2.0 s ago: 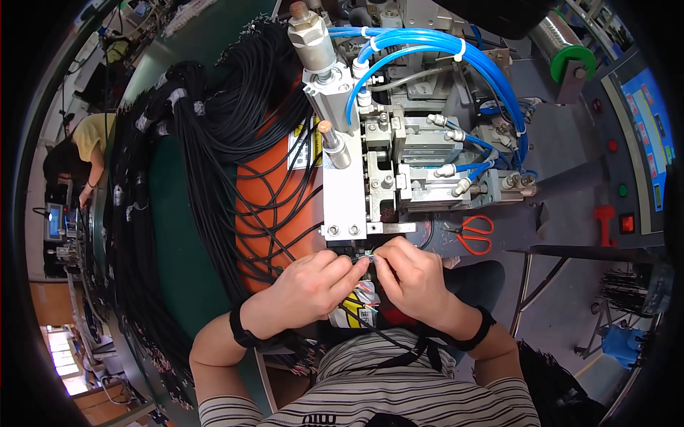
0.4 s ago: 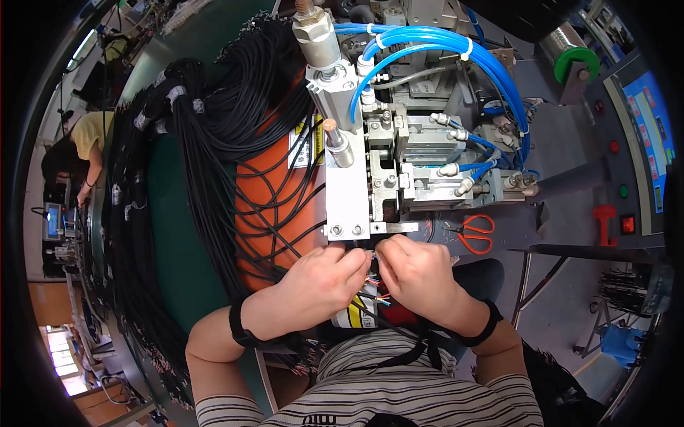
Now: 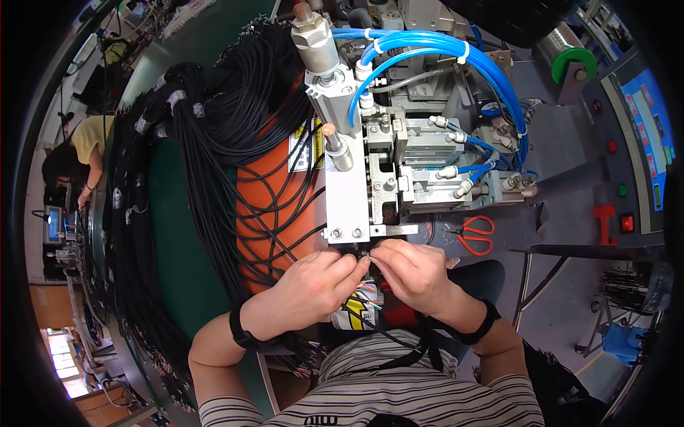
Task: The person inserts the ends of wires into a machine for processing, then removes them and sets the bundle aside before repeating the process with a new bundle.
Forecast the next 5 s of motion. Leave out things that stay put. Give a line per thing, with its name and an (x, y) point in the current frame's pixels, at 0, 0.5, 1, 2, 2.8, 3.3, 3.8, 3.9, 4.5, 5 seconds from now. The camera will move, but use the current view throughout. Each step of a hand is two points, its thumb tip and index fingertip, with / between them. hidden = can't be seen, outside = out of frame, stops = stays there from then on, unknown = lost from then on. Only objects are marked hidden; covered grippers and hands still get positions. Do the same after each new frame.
bunch of black cables with colored wire ends: (353, 303) (336, 285) (331, 293) (340, 301) (348, 298) stops
left hand: (343, 289)/(366, 259) (333, 279)/(348, 256) (335, 287)/(336, 267) (369, 294)/(355, 278) (362, 293)/(357, 284) (350, 286)/(360, 257) (341, 285)/(357, 256) (343, 284)/(359, 255) (340, 293)/(364, 258) (343, 286)/(365, 259)
right hand: (379, 261)/(377, 253) (377, 257)/(379, 248) (360, 280)/(355, 262) (366, 284)/(364, 265) (378, 270)/(370, 266) (378, 262)/(382, 259) stops

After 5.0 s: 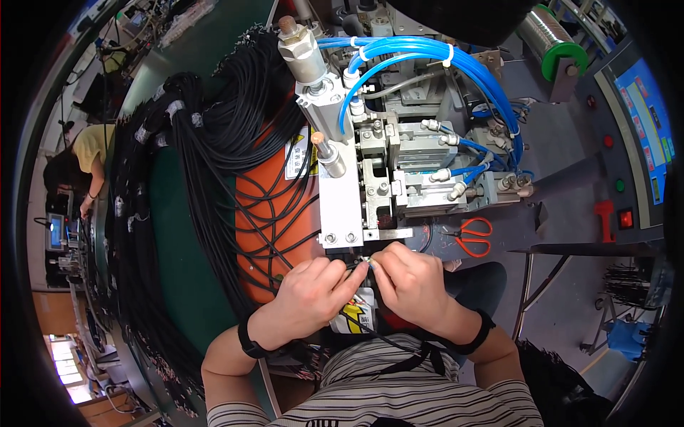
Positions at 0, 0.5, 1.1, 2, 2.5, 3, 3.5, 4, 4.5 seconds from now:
bunch of black cables with colored wire ends: (346, 303) (350, 306) (345, 301) (332, 299) (348, 303) (337, 304) (323, 301) (332, 300) (347, 303)
left hand: (341, 291)/(362, 263) (345, 290)/(366, 262) (338, 288)/(357, 262) (350, 289)/(350, 274) (358, 288)/(357, 276) (356, 289)/(346, 294) (350, 291)/(341, 298) (352, 295)/(346, 294) (338, 292)/(355, 260)
right hand: (376, 264)/(378, 262) (375, 265)/(378, 261) (379, 264)/(379, 256) (374, 272)/(365, 264) (363, 277)/(362, 260) (372, 280)/(360, 264) (370, 280)/(359, 271) (373, 276)/(367, 270) (378, 266)/(381, 264)

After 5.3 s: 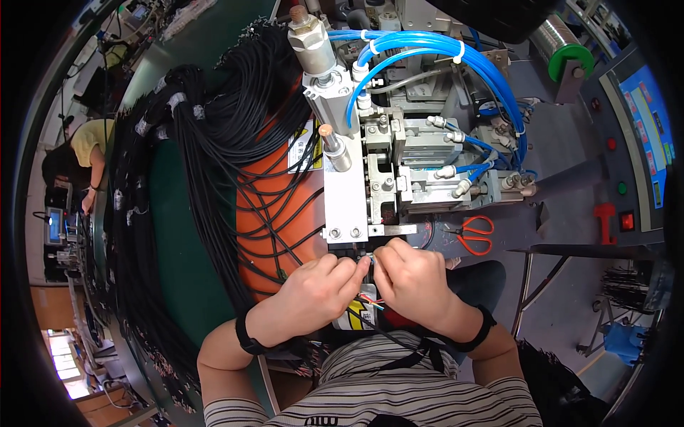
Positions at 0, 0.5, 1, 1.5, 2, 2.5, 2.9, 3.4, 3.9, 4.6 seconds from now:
bunch of black cables with colored wire ends: (355, 301) (354, 301) (325, 288) (318, 305) (336, 315) (347, 307) (346, 309) (349, 306) (355, 307) (357, 300)
left hand: (343, 290)/(368, 259) (343, 289)/(366, 261) (326, 279)/(343, 253) (307, 292)/(325, 273) (344, 295)/(353, 279) (360, 291)/(366, 277) (362, 286)/(363, 278) (364, 285)/(362, 278) (350, 286)/(362, 265) (341, 291)/(366, 261)
right hand: (380, 259)/(381, 255) (379, 261)/(377, 253) (379, 256)/(382, 253) (361, 287)/(357, 273) (367, 299)/(368, 285) (380, 285)/(373, 274) (366, 277)/(365, 259) (385, 273)/(368, 267) (382, 264)/(385, 262) (378, 262)/(382, 257)

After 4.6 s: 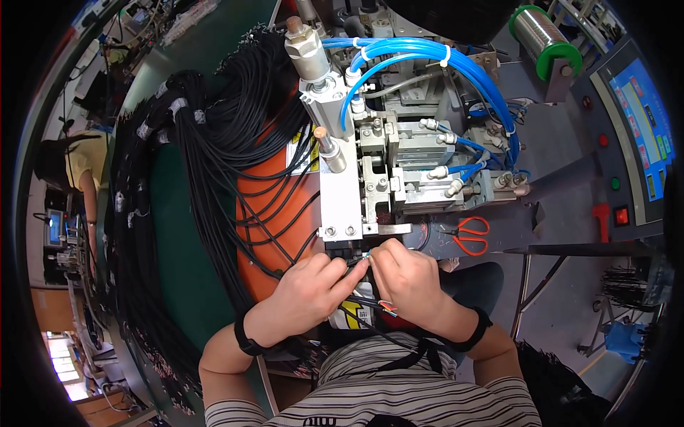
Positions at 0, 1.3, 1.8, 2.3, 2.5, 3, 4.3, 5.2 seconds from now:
bunch of black cables with colored wire ends: (353, 299) (341, 278) (331, 288) (353, 300) (343, 300) (346, 300) (344, 296) (314, 296)
left hand: (337, 291)/(361, 261) (348, 284)/(344, 272) (353, 275)/(357, 262) (357, 283)/(363, 271) (361, 282)/(360, 274) (359, 283)/(358, 277) (337, 287)/(356, 255) (311, 278)/(325, 253)
right hand: (373, 262)/(377, 257) (372, 279)/(364, 257) (374, 271)/(364, 253) (374, 272)/(364, 257) (369, 283)/(363, 260) (376, 274)/(362, 265) (374, 261)/(378, 259) (373, 263)/(375, 256)

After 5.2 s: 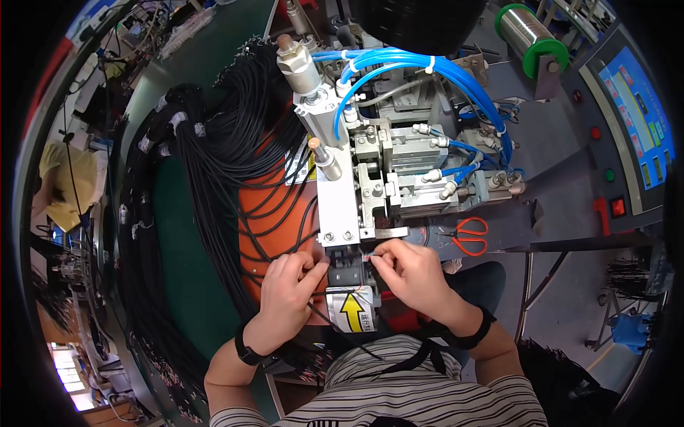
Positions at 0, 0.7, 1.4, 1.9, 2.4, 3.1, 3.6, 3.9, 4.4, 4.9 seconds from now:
bunch of black cables with colored wire ends: (316, 301) (326, 292) (350, 305) (351, 305) (345, 303) (356, 304) (343, 301) (346, 303) (358, 303) hidden
left hand: (313, 284)/(326, 258) (353, 294)/(357, 287) (358, 288)/(353, 285) (359, 288)/(351, 288) (353, 293)/(346, 292) (359, 298)/(352, 293) (338, 288)/(357, 261) (340, 290)/(361, 261) (349, 290)/(363, 260) (305, 269)/(314, 259)
right hand: (373, 267)/(374, 261) (370, 289)/(360, 278) (378, 278)/(369, 266) (376, 275)/(367, 270) (376, 277)/(365, 278) (376, 279)/(380, 276) (376, 268)/(380, 266) (377, 267)/(380, 263) (374, 265)/(376, 262) (348, 255)/(351, 256)

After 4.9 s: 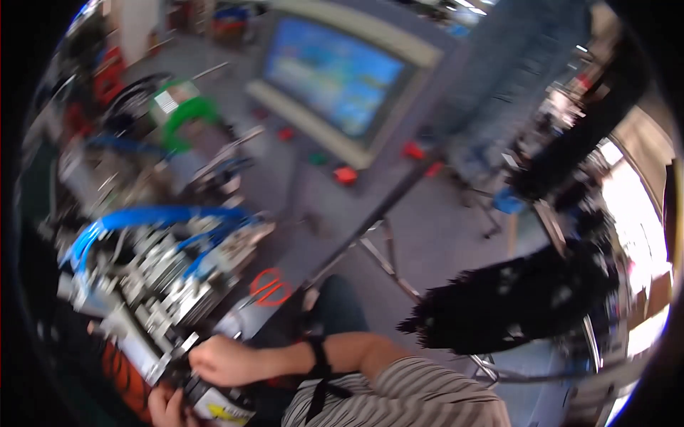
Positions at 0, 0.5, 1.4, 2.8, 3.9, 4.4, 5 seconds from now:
left hand: (183, 401)/(180, 390) (159, 389)/(157, 390) (191, 395)/(188, 388) (204, 384)/(198, 372) (210, 397)/(211, 397) (214, 400)/(216, 400) (221, 399)/(220, 393)
right hand: (197, 371)/(201, 370) (206, 384)/(205, 379) (191, 375)/(190, 376) (199, 362)/(194, 360) (215, 391)/(202, 385) (220, 386)/(210, 385) (222, 386)/(211, 385)

